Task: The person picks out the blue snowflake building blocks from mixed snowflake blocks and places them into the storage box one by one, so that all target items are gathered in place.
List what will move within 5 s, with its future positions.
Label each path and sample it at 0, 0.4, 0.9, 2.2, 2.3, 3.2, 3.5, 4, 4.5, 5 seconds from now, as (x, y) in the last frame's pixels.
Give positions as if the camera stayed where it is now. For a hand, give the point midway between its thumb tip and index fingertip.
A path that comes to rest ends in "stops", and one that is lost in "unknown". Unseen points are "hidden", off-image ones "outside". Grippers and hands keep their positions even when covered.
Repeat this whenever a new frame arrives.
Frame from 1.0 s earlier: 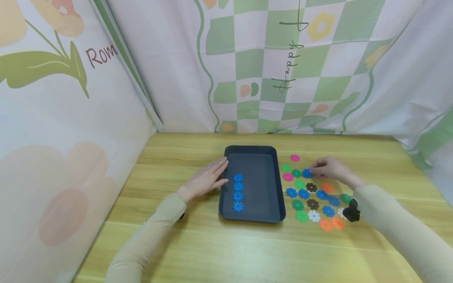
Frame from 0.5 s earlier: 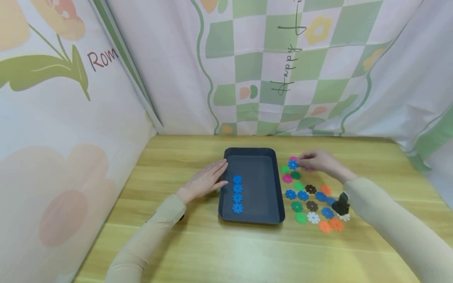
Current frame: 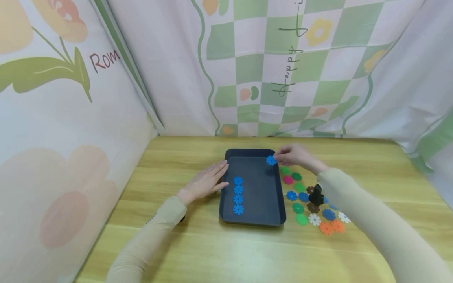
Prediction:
blue snowflake block: (271, 160) (253, 163) (243, 169) (239, 172) stops
right hand: (283, 157) (265, 160) (254, 165) (251, 168) (251, 168) (281, 166) (303, 173) (334, 192) (344, 203) (344, 205)

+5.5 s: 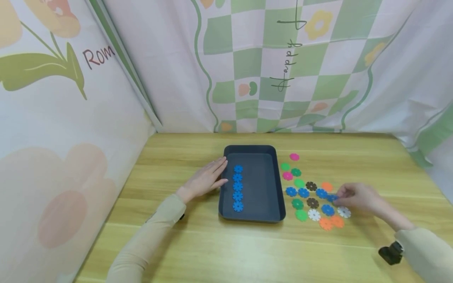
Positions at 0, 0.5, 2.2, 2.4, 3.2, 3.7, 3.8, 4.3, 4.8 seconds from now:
blue snowflake block: (333, 198) (323, 193) (257, 201) (255, 204) stops
right hand: (344, 202) (334, 191) (270, 197) (268, 200) (267, 201) (277, 191) (284, 189) (320, 197) (337, 208)

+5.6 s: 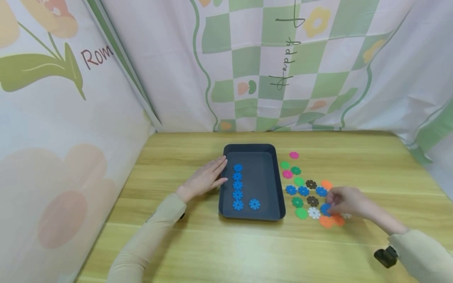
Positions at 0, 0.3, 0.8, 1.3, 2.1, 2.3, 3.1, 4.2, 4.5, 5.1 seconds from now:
blue snowflake block: (326, 209) (322, 209) (312, 198) (284, 186) (256, 190) (254, 193) stops
right hand: (337, 209) (333, 207) (322, 194) (295, 181) (267, 186) (265, 187) (264, 189) (307, 179) (327, 187) (331, 194)

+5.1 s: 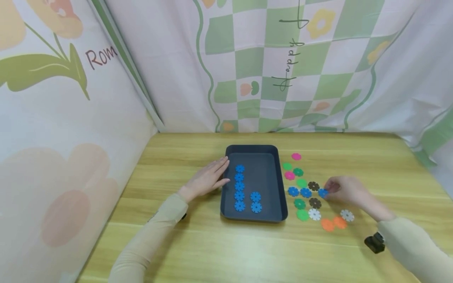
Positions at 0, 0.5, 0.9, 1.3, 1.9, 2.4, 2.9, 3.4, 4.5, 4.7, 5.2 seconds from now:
blue snowflake block: (323, 193) (323, 193) (323, 193) (313, 185) (284, 174) (263, 179) (255, 185) stops
right hand: (334, 196) (335, 196) (334, 192) (324, 183) (297, 171) (275, 175) (267, 180) (266, 181) (276, 176) (286, 175) (309, 184)

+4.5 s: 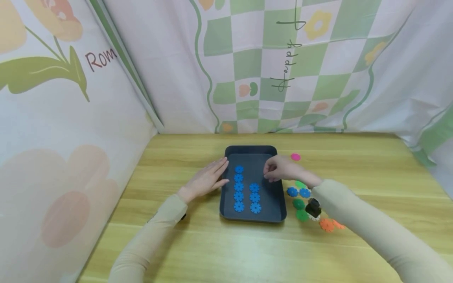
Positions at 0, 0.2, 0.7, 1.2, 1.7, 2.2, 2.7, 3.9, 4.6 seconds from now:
blue snowflake block: (304, 193) (304, 193) (304, 193) (305, 192) (304, 192) (305, 193) (301, 185) (262, 171) (253, 176)
right hand: (275, 177) (284, 175) (307, 184) (317, 193) (316, 195) (317, 191) (312, 182) (274, 167) (265, 172)

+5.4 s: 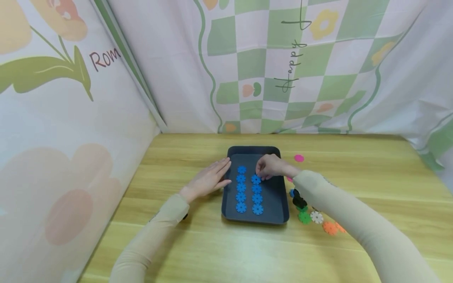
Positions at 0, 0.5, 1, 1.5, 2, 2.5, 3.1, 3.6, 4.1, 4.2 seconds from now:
blue snowflake block: (292, 193) (292, 193) (292, 193) (292, 193) (295, 194) (295, 193) (294, 194) (294, 185) (279, 169) (275, 166)
right hand: (268, 175) (270, 174) (285, 173) (300, 182) (305, 192) (303, 194) (305, 194) (306, 182) (290, 165) (286, 163)

